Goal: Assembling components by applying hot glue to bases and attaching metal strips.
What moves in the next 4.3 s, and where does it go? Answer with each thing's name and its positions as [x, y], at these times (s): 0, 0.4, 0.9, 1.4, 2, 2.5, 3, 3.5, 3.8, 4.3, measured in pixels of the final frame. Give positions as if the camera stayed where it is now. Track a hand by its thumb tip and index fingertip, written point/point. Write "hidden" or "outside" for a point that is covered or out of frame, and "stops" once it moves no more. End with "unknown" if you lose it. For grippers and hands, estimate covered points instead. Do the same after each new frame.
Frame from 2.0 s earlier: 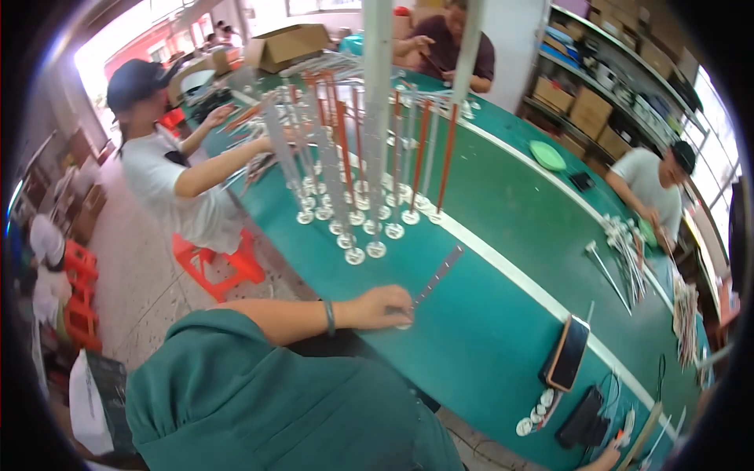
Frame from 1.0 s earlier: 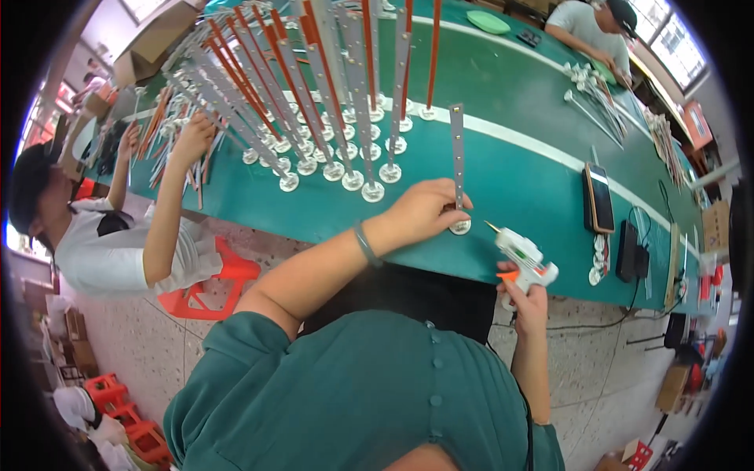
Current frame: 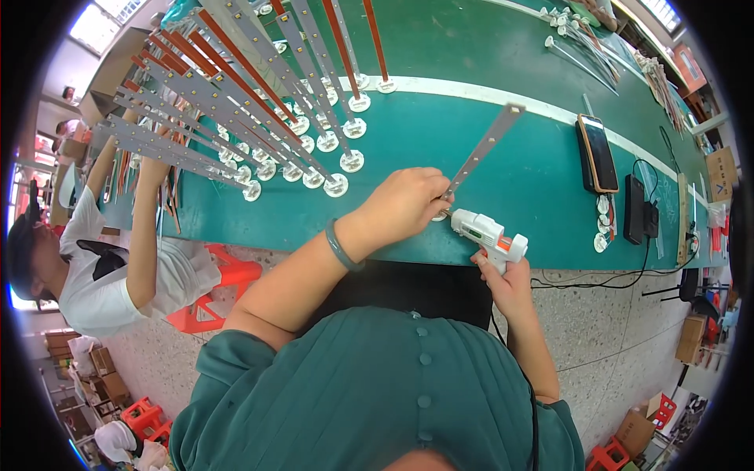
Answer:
white hot glue gun: [489, 237] [489, 233] [497, 233] [497, 230] [496, 226] [547, 221] [551, 221] [563, 220] stops
LED strip on round white base: [478, 155] [479, 151] [468, 161] [461, 127] [486, 135] [462, 44] [512, 51] [506, 52] stops
left hand: [444, 205]/[443, 200] [444, 205]/[445, 200] [443, 206]/[448, 203] [441, 195]/[454, 187] [446, 199]/[456, 193] [458, 109]/[467, 100] [483, 101]/[488, 86] [157, 169]/[164, 164] [170, 135]/[168, 136] [147, 164]/[148, 166]
right hand: [480, 257]/[482, 245] [480, 255]/[482, 246] [487, 256]/[486, 247] [489, 253]/[488, 243] [488, 249]/[489, 247] [536, 241]/[533, 225] [536, 240]/[535, 224] [551, 239]/[549, 225] [547, 235]/[542, 235] [544, 234]/[539, 235]

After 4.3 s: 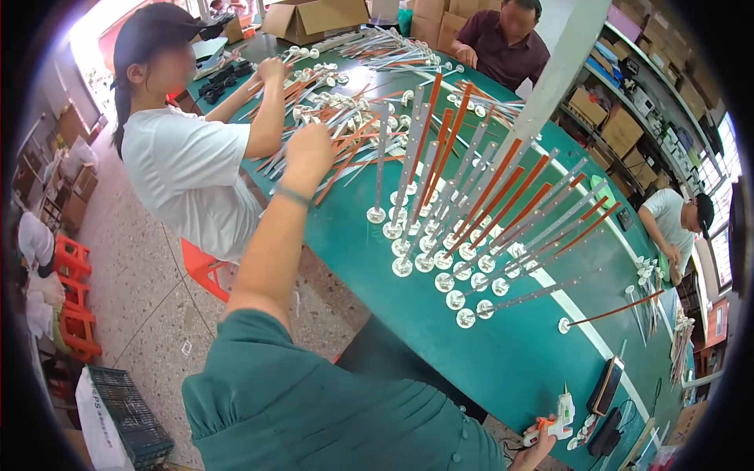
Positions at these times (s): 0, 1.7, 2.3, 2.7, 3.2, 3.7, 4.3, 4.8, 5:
white hot glue gun: [560, 419] [521, 387] [520, 389] [520, 387] [521, 387] [522, 393] [562, 415] [541, 412] [540, 411]
LED strip on round white base: hidden [569, 327] [558, 334] [559, 333] [558, 334] [544, 323] [555, 353] stops
left hand: [324, 141]/[320, 142] [513, 356]/[513, 353] [509, 352]/[516, 354] [509, 354]/[516, 356] [508, 354]/[515, 356] [503, 351]/[513, 349] [523, 441]/[536, 422] [512, 433]/[528, 420] [510, 432]/[525, 418]
right hand: [546, 421]/[541, 421] [511, 397]/[509, 396] [509, 401]/[508, 393] [509, 397]/[508, 393] [511, 397]/[509, 396] [512, 405]/[514, 396] [558, 427]/[558, 408] [611, 460]/[616, 459] [606, 454]/[610, 453]

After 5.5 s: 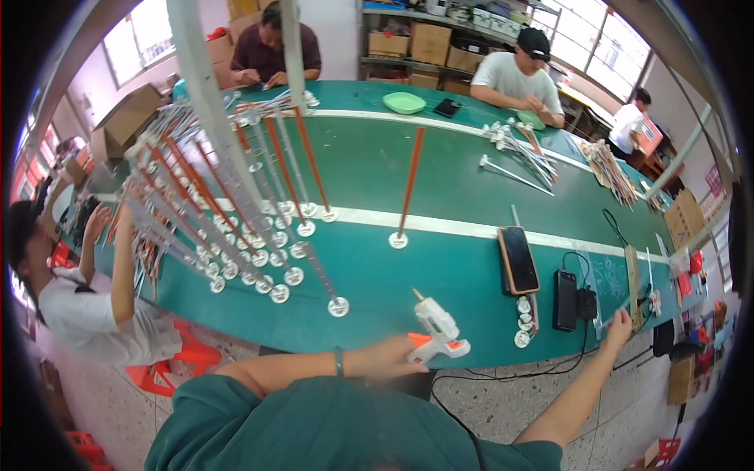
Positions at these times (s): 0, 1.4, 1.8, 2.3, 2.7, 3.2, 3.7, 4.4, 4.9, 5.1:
white hot glue gun: [437, 330] [429, 318] [431, 316] [471, 314] [479, 313] [496, 311] [485, 316] [434, 321] [452, 323] [456, 325]
LED strip on round white base: [322, 274] [322, 274] [322, 274] [322, 274] [322, 274] [322, 274] [322, 274] [322, 274] [346, 227] [357, 174]
translucent glue stick: [616, 314] [455, 419] [435, 404] [409, 393] hidden hidden hidden [419, 363] [455, 369] [458, 375]
left hand: [423, 368]/[427, 353] [422, 370]/[429, 345] [423, 370]/[424, 351] [369, 375]/[380, 357] [312, 350]/[319, 342] [174, 274]/[171, 268] [183, 265]/[177, 252] [329, 312]/[328, 291] [349, 274]/[349, 269] [360, 224]/[360, 219]
right hand: [616, 313]/[619, 310] [480, 353]/[484, 354] [472, 343]/[469, 338] [470, 319]/[455, 316] [486, 318]/[470, 314] [499, 319]/[491, 300] [492, 322]/[478, 314] [433, 330]/[423, 323] [449, 329]/[438, 325] [451, 331]/[440, 325]

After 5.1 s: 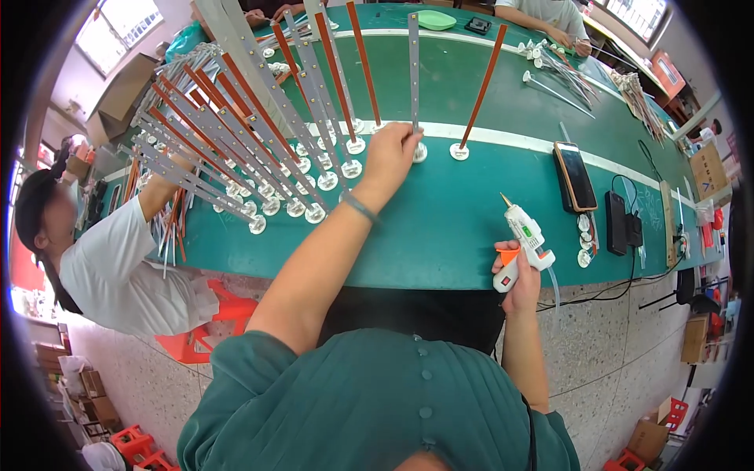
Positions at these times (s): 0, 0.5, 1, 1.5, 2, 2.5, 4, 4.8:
white hot glue gun: [527, 241] [525, 241] [530, 239] [485, 239] [504, 232] [505, 232] [526, 233] [518, 238]
LED strip on round white base: [483, 89] [483, 89] [463, 125] [452, 141] [396, 89] [401, 81] [419, 92] [419, 92]
LED strip on round white base: [415, 80] [440, 79] [423, 79] stops
translucent glue stick: [556, 292] [555, 293] [555, 292] [550, 275] [550, 278] [549, 282] stops
left hand: [418, 136]/[417, 131] [438, 144]/[430, 130] [455, 175]/[454, 167] [431, 196]/[436, 189] [398, 146]/[399, 139] [400, 136]/[398, 129] [137, 194]/[137, 184] [137, 240]/[144, 227]
right hand: [522, 248]/[510, 243] [519, 251]/[509, 245] [519, 253]/[513, 243] [478, 250]/[473, 243] [496, 242]/[489, 238] [498, 244]/[492, 238] [520, 238]/[513, 234] [513, 248]/[504, 241]

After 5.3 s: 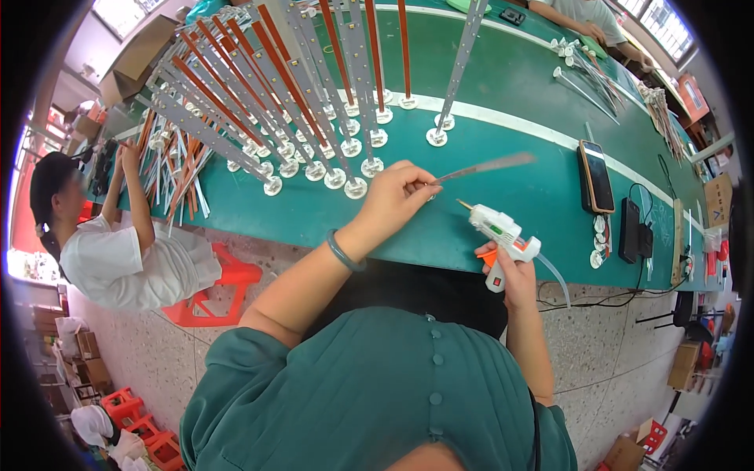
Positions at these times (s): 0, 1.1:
white hot glue gun: [503, 234] [465, 209]
LED strip on round white base: [477, 170] [446, 126]
translucent glue stick: [558, 277] [540, 239]
left hand: [434, 188]/[434, 185] [423, 178]/[419, 176]
right hand: [499, 245]/[490, 238] [458, 220]/[455, 218]

